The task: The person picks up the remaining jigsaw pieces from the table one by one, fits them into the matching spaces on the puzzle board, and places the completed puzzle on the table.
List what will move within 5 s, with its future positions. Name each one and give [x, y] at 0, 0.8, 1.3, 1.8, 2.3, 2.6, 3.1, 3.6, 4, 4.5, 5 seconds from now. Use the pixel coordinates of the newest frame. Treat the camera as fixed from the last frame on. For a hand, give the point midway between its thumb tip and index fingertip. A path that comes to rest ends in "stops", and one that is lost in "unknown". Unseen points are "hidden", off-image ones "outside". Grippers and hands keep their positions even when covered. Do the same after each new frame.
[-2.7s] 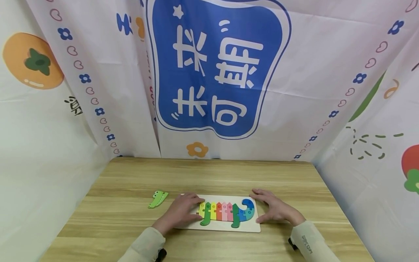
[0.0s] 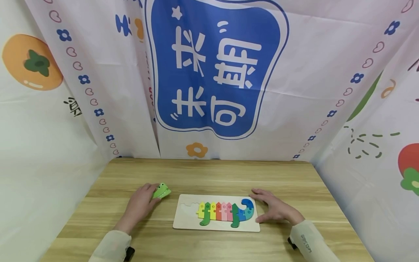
green crocodile head puzzle piece: [161, 192] [164, 191] [166, 193] [169, 195] [184, 205] [188, 208] [190, 209] stops
left hand: [154, 191] [158, 190] [159, 193] [164, 195] [179, 204] [182, 205] [185, 206] [185, 206] [186, 206] [185, 207] [178, 208]

